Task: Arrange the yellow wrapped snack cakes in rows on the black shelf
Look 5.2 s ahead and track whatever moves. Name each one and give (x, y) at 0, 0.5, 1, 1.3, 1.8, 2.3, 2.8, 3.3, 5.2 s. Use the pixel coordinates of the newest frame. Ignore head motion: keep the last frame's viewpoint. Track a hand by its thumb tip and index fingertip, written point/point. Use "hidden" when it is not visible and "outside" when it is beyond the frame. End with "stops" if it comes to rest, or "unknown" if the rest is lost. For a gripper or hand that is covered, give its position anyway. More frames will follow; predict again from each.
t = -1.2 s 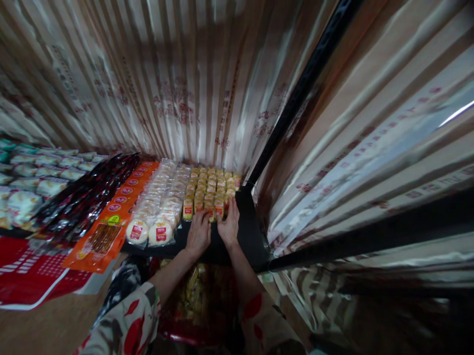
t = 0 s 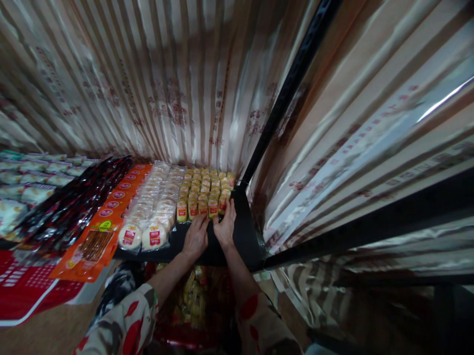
left hand: (202, 231)/(211, 221) (205, 232)/(214, 220) (205, 231)/(214, 219) (205, 231)/(213, 219) (205, 230)/(213, 220) (206, 231)/(214, 219) (206, 231)/(213, 220) (206, 231)/(213, 220) (172, 318)/(179, 311)
right hand: (218, 216)/(227, 200) (223, 202)/(229, 194) (224, 193)/(226, 186) (228, 189)/(231, 183) (224, 186)/(226, 180) (225, 186)/(225, 181) (229, 185)/(225, 181) (235, 187)/(232, 181) (183, 319)/(179, 321)

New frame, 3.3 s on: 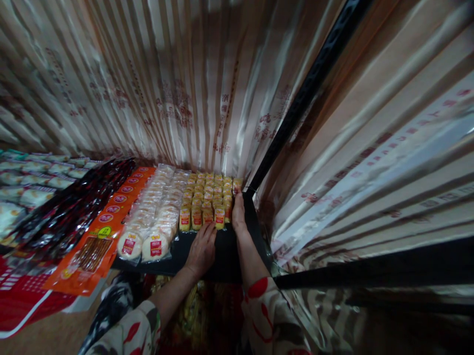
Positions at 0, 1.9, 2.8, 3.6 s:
yellow wrapped snack cake: hidden hidden (195, 311) (211, 293)
left hand: (210, 243)/(218, 231) (170, 339)/(178, 331) (188, 336)/(188, 313) (206, 302)/(212, 269)
right hand: (242, 196)/(238, 189) (182, 340)/(178, 342) (204, 320)/(204, 316) (215, 317)/(217, 288)

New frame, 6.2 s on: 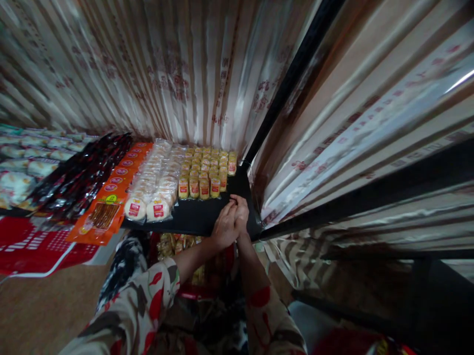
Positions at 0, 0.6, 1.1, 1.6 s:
left hand: (240, 218)/(239, 205) (197, 256)/(202, 247) unknown
right hand: (235, 204)/(230, 198) (210, 247)/(209, 239) unknown

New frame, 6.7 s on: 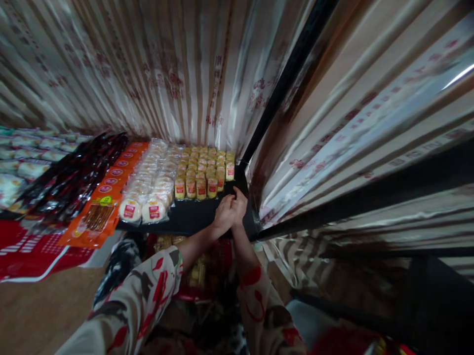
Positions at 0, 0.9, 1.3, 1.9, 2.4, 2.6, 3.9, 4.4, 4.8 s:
yellow wrapped snack cake: hidden hidden hidden (202, 253) (210, 241) (214, 236) (231, 174) stops
right hand: (233, 199)/(234, 188) (205, 256)/(205, 257) (202, 255)/(205, 254) (206, 271)/(203, 258) (221, 246)/(228, 234) (225, 242)/(225, 236) (235, 182)/(234, 174) unknown

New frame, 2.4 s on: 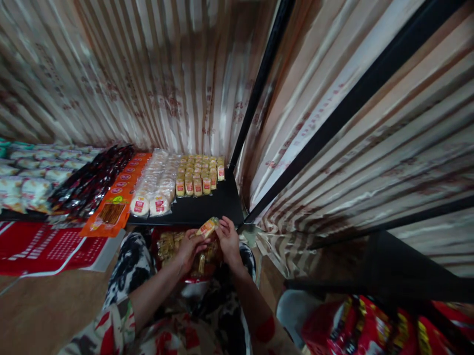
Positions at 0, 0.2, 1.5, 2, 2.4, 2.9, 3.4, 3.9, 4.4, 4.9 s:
yellow wrapped snack cake: (207, 229) (211, 225) (223, 176) stops
yellow wrapped snack cake: hidden hidden hidden hidden hidden hidden hidden (191, 245) (198, 239) (204, 223)
right hand: (216, 227)/(222, 219) (219, 222)/(219, 220) (226, 180)/(224, 174) unknown

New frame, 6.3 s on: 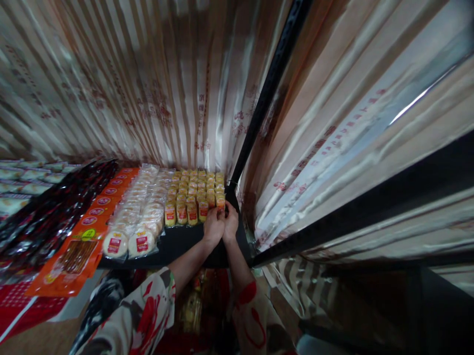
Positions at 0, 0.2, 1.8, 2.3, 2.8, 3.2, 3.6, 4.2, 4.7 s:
yellow wrapped snack cake: hidden hidden hidden (180, 301) (189, 313) (193, 310) (192, 295) (206, 252) (217, 214)
right hand: (224, 212)/(225, 203) (224, 213)/(224, 204) (200, 299)/(190, 291) (190, 309)/(183, 286) (196, 321)/(192, 300) (204, 316)/(205, 301) (202, 298)/(201, 294) (204, 263)/(208, 247) (217, 224)/(222, 216)

